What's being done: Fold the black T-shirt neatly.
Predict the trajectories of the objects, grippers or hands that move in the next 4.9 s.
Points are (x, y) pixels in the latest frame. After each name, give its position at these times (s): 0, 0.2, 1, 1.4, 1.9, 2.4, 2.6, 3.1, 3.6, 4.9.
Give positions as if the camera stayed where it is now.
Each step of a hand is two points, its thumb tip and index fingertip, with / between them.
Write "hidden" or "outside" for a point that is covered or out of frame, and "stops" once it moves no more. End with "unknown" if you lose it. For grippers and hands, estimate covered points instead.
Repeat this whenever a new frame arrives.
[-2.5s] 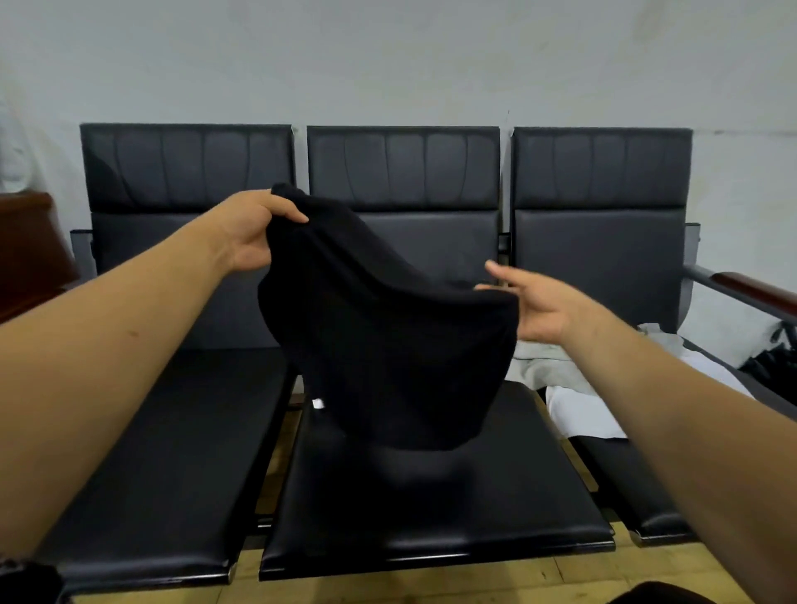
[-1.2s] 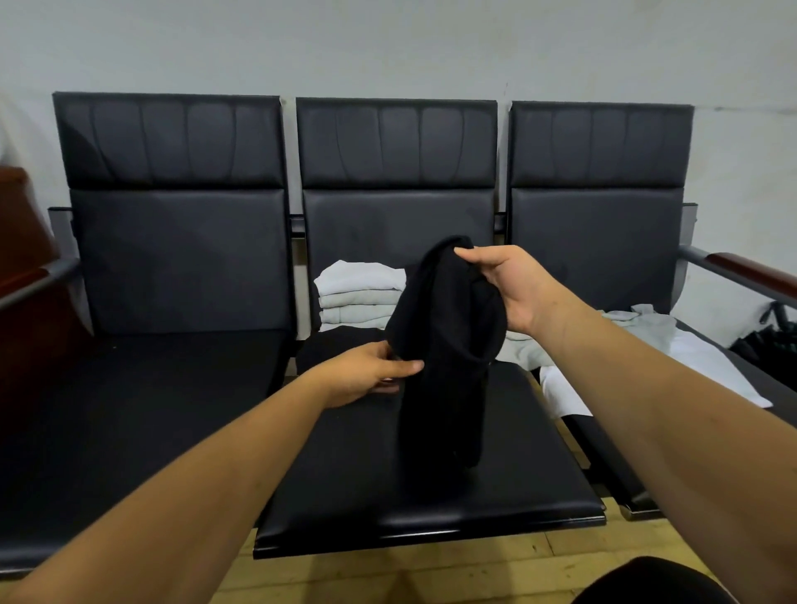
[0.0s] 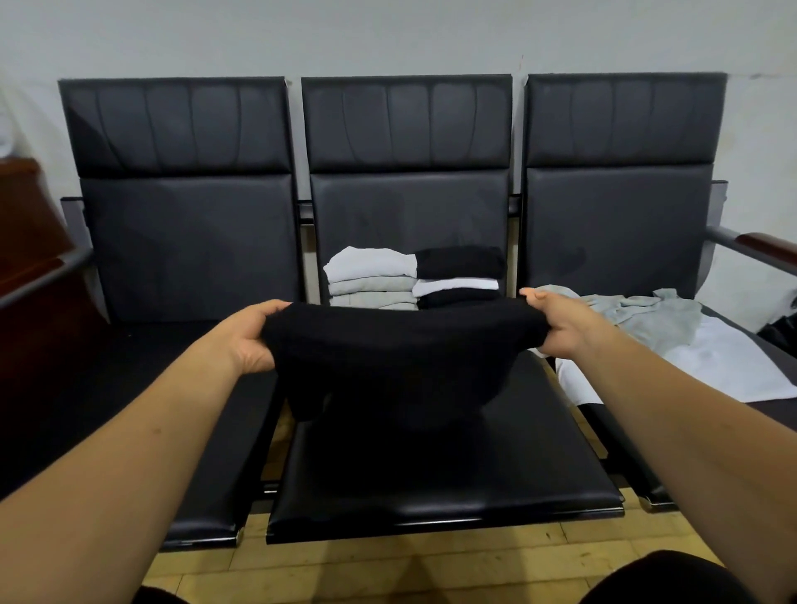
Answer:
black T-shirt: (405, 355) (408, 374) (397, 305) (410, 312) (426, 369) (426, 419) (420, 417) (423, 422) (421, 421) (400, 471)
left hand: (298, 310)/(310, 317) (292, 286)/(300, 290) (275, 233)/(265, 236) (272, 193)/(283, 186) (277, 242)/(289, 236) (299, 354)/(291, 368) (375, 413)/(366, 410) (387, 509)/(399, 502) (393, 483)/(390, 493) (332, 406)/(314, 413)
right hand: (529, 306)/(516, 296) (524, 290)/(510, 284) (562, 227)/(561, 222) (589, 174)/(593, 172) (565, 215)/(567, 208) (502, 360)/(520, 350) (463, 389)/(471, 391) (480, 517)/(463, 482) (493, 504)/(493, 498) (374, 425)/(386, 436)

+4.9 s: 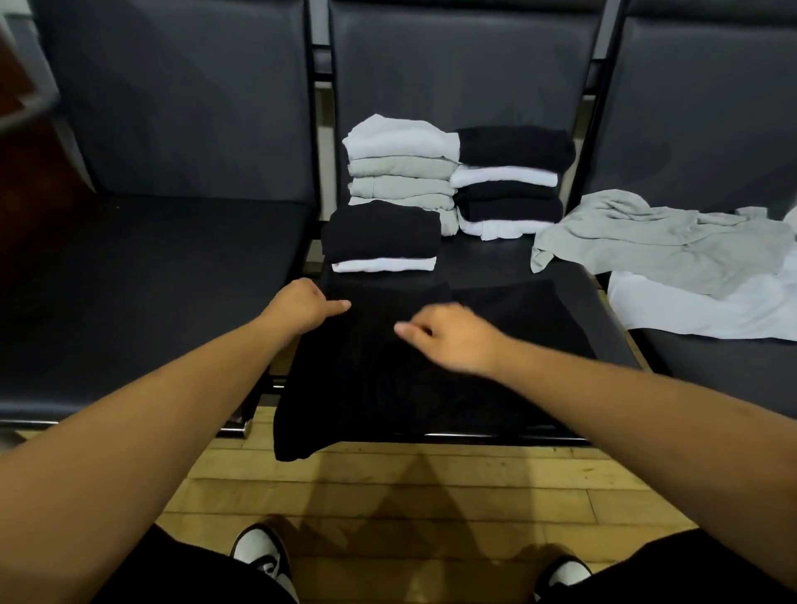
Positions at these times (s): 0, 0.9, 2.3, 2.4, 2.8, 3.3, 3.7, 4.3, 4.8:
black T-shirt: (423, 380) (463, 353) (470, 350) (459, 363) (469, 344) (475, 357) (465, 352) (466, 351) (472, 297)
left hand: (350, 303)/(329, 309) (406, 318)/(413, 312) (455, 364)/(426, 340) (443, 356)/(426, 317) (445, 407)/(461, 373) (443, 324)/(456, 325) (432, 317)/(429, 330) (463, 324)/(458, 325) (447, 259)/(450, 253)
right hand: (398, 328)/(410, 341) (442, 229)/(425, 227) (482, 330)/(496, 305) (461, 339)/(470, 312) (494, 411)/(479, 361) (521, 347)/(507, 345) (533, 326)/(522, 313) (494, 331)/(503, 329) (511, 261)/(503, 265)

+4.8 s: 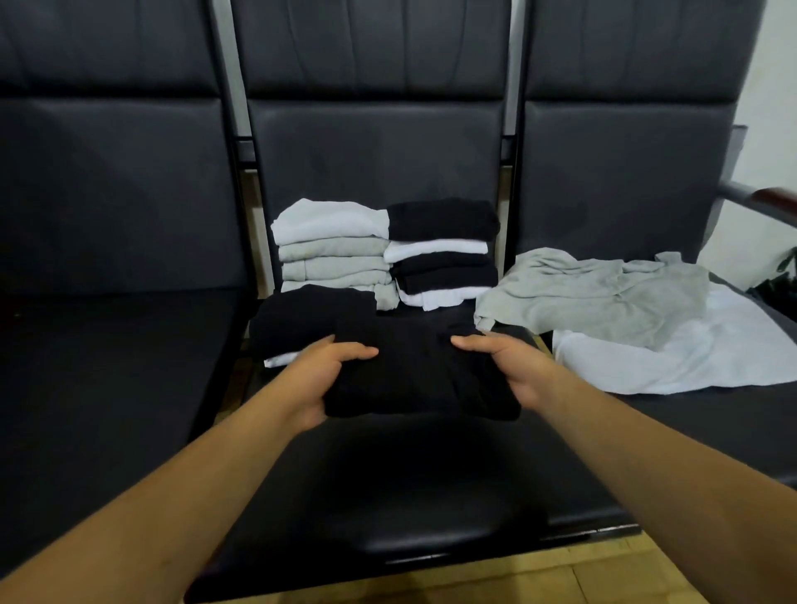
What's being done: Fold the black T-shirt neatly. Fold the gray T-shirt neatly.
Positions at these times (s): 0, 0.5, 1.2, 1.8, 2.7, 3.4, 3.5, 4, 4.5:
black T-shirt: (421, 370) (324, 302) (295, 299) stops
gray T-shirt: (600, 295) (600, 295) (600, 295) (592, 287) (571, 228) (362, 353) (367, 361) (366, 250) (368, 352)
left hand: (376, 354)/(381, 344) (280, 293)/(273, 276) (419, 303)/(421, 308) (488, 316)/(491, 310) (490, 134)/(496, 147) (234, 171)/(239, 194) (249, 242)/(231, 251) (201, 86)/(216, 107) (397, 229)/(392, 204)
right hand: (446, 346)/(443, 344) (352, 284)/(359, 271) (541, 322)/(538, 324) (566, 317)/(569, 319) (711, 110)/(680, 90) (559, 280)/(529, 285) (576, 254)/(542, 256) (567, 103)/(558, 119) (360, 104)/(345, 134)

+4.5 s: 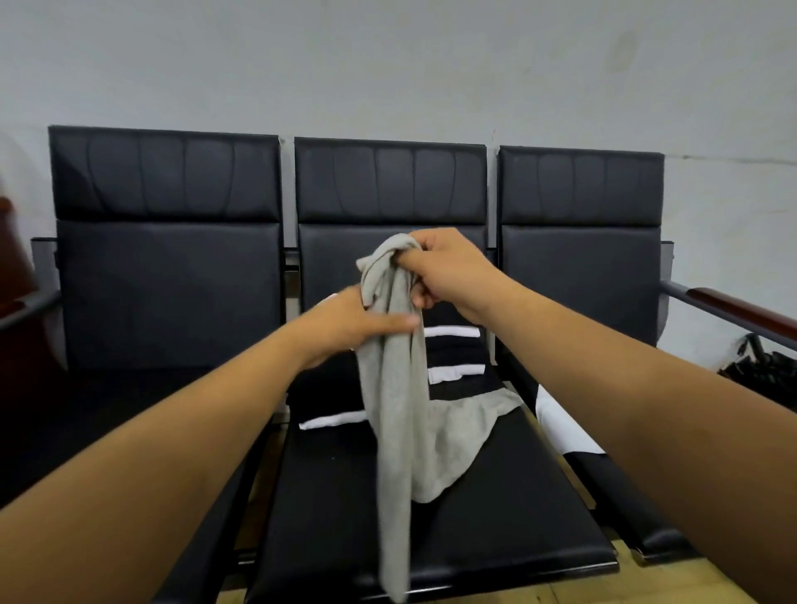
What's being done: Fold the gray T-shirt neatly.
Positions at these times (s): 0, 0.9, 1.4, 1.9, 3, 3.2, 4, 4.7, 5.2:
gray T-shirt: (405, 399) (449, 300) (445, 349) (425, 490) (425, 485) (424, 450) (393, 426) (396, 332) (403, 481)
left hand: (425, 324)/(419, 309) (341, 205)/(349, 196) (350, 306)/(361, 319) (358, 476)/(356, 478) (362, 368)/(367, 362) (340, 332)/(349, 329) (256, 292)/(264, 287) (255, 244)/(253, 248) (274, 426)/(267, 435)
right hand: (402, 257)/(392, 271) (575, 229)/(564, 213) (565, 266)/(554, 270) (527, 447)/(530, 447) (524, 397)/(512, 409) (556, 357)/(539, 360) (529, 338)/(525, 328) (546, 261)/(556, 256) (532, 413)/(540, 410)

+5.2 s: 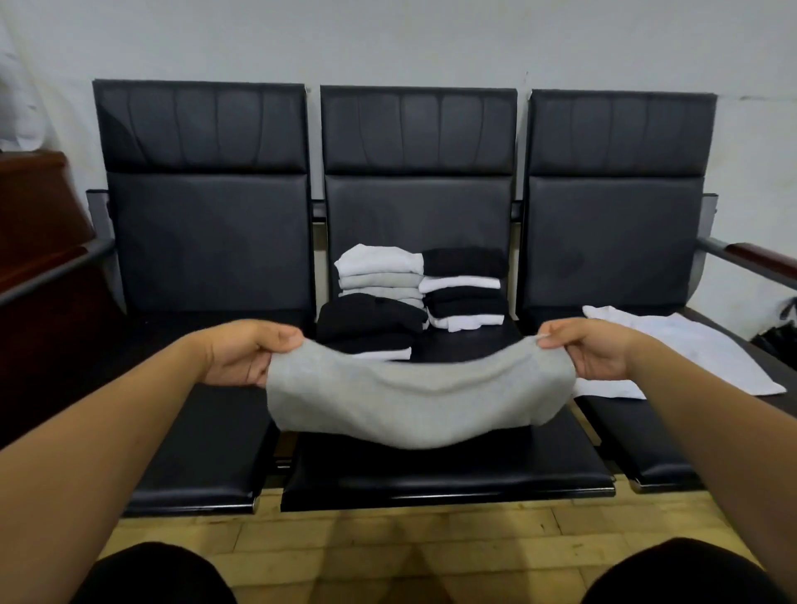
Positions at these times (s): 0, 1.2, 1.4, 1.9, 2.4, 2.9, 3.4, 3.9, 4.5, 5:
gray T-shirt: (417, 396) (411, 422) (408, 419) (391, 426) (425, 424) (429, 421) (411, 407) (417, 411) (371, 327) (373, 304)
left hand: (306, 346)/(300, 354) (344, 407)/(319, 410) (332, 400)/(320, 402) (374, 346)/(368, 344) (403, 384)/(400, 393) (401, 408)/(382, 406) (408, 364)/(403, 374) (400, 376)/(399, 389) (359, 302)/(361, 306) (343, 295)/(322, 297)
right hand: (541, 348)/(549, 345) (415, 418)/(420, 392) (407, 422)/(410, 392) (389, 371)/(368, 394) (433, 395)/(436, 394) (452, 391)/(468, 387) (436, 359)/(404, 393) (418, 399)/(407, 402) (400, 342)/(393, 335) (399, 280)/(403, 282)

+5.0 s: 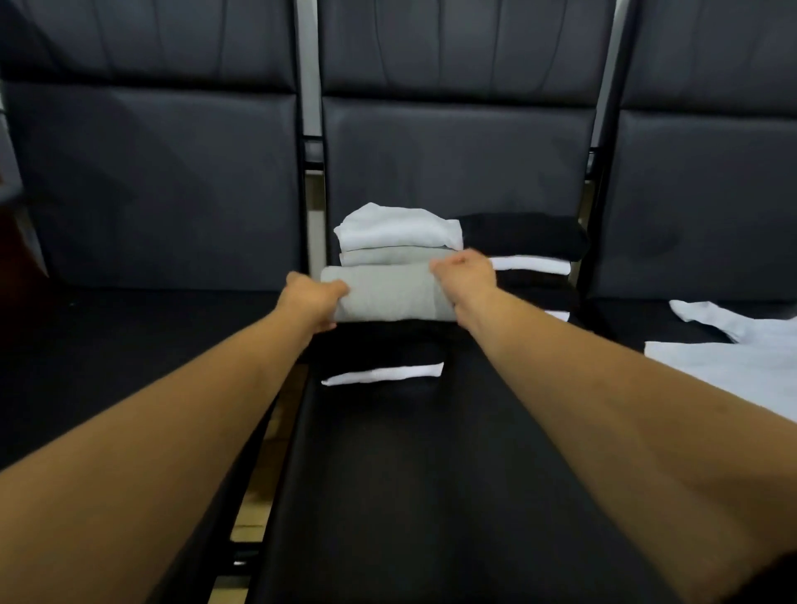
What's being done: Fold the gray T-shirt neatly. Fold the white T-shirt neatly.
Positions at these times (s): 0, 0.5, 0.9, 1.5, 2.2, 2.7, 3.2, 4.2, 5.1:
white T-shirt: (741, 364) (741, 364) (741, 364) (755, 399) (602, 418) (526, 420) (470, 442) (541, 372) (445, 336)
left hand: (346, 281)/(314, 282) (335, 279)/(308, 275) (534, 352)/(533, 358) (680, 347)/(697, 380) (462, 370)/(452, 379) (431, 410)/(425, 388) (383, 356)/(391, 361) (673, 232)/(622, 182) (406, 268)/(386, 277)
right hand: (431, 260)/(437, 263) (464, 289)/(459, 304) (696, 386)/(705, 375) (720, 343)/(706, 349) (642, 366)/(627, 375) (624, 316)/(606, 335) (601, 401)/(593, 409) (618, 148)/(578, 166) (753, 167)/(719, 168)

